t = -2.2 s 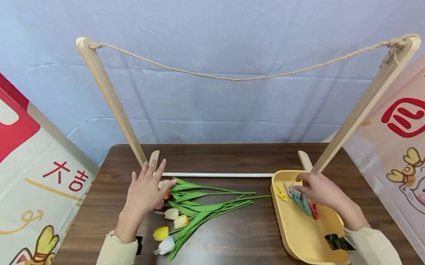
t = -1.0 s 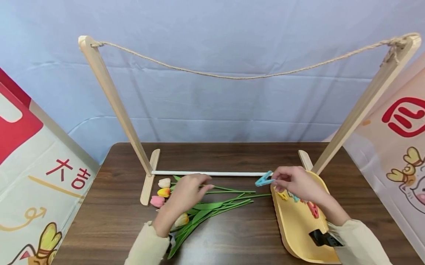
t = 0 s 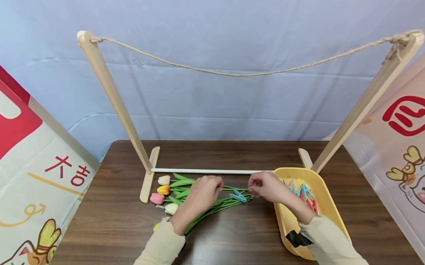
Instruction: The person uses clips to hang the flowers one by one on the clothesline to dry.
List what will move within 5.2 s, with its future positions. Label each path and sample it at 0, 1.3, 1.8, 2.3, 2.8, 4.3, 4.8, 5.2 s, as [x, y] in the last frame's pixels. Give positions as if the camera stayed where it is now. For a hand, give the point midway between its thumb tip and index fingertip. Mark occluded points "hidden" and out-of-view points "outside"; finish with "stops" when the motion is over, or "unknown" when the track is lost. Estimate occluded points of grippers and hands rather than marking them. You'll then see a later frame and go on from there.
light blue clothespin: [238, 196] [229, 171] [245, 171] [256, 176] [264, 171] [189, 84] [192, 62] [187, 72]
pale pink tulip: [190, 182] [190, 182] [190, 182] [204, 184] [200, 168] [171, 96] [173, 96] [175, 99]
left hand: [225, 187] [233, 174] [218, 176] [207, 179] [199, 168] [180, 113] stops
right hand: [254, 188] [238, 171] [256, 171] [267, 176] [276, 170] [203, 83] [205, 60] [202, 69]

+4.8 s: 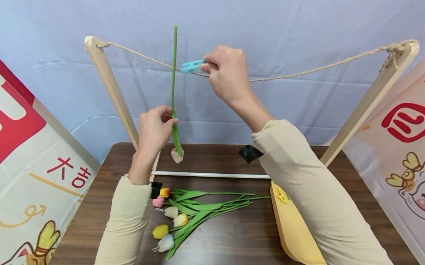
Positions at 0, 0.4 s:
light blue clothespin: [193, 67] [188, 76]
right hand: [205, 65] [203, 73]

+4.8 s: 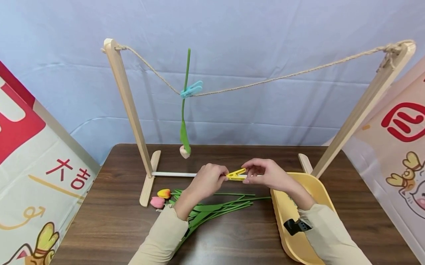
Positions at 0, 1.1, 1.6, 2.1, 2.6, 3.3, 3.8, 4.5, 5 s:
yellow clothespin: [236, 175] [257, 179] [270, 172] [273, 171] [263, 165] [225, 121] [214, 90] [208, 99] [206, 99]
yellow and white tulip: [221, 204] [221, 204] [222, 194] [213, 166] [208, 137] [201, 127] [199, 123] [198, 117] [199, 114]
left hand: [234, 178] [225, 199] [220, 195] [218, 167] [213, 143] [207, 134] [205, 131] [203, 126] [206, 125]
right hand: [248, 175] [269, 177] [282, 172] [286, 171] [275, 164] [239, 120] [228, 89] [220, 95] [218, 94]

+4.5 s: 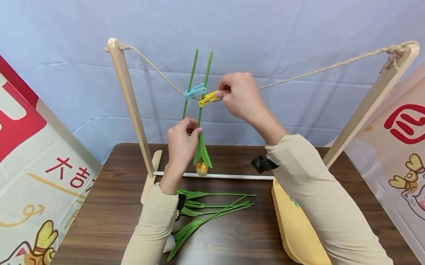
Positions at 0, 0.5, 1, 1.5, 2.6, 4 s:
yellow and white tulip: [200, 117] [201, 114] [203, 106] stops
gray clothespin: [290, 192] [290, 192] [290, 192] [290, 192] [289, 191] [243, 167]
left hand: [205, 126] [208, 124] [208, 127] [209, 133] [211, 145] [241, 172]
right hand: [223, 95] [220, 94] [245, 131] [290, 170] [296, 188] [253, 168]

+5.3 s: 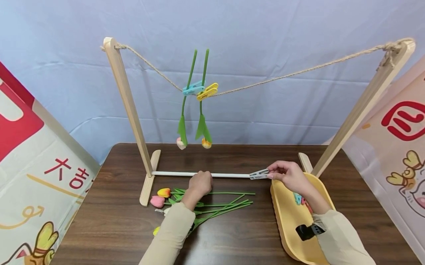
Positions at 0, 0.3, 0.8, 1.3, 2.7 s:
gray clothespin: [260, 174] [262, 174] [264, 177] [264, 176] [234, 100]
orange tulip: [208, 193] [206, 193] [207, 190] [213, 163] [214, 124]
left hand: [213, 186] [213, 186] [212, 185] [218, 163] [219, 131]
right hand: [272, 173] [275, 173] [277, 175] [277, 175] [249, 99]

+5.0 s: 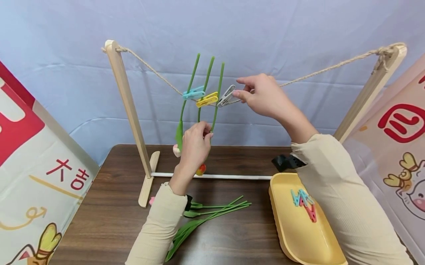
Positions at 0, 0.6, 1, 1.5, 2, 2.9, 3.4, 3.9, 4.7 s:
light blue clothespin: [303, 197] [303, 197] [303, 197] [303, 197] [303, 197] [303, 197] [304, 199] [298, 183] [246, 178]
left hand: [217, 132] [217, 132] [215, 131] [216, 132] [216, 132] [214, 135] [212, 138] [219, 144] [244, 181]
right hand: [239, 89] [230, 94] [233, 93] [227, 93] [238, 95] [297, 179] [314, 204] [306, 189] [259, 183]

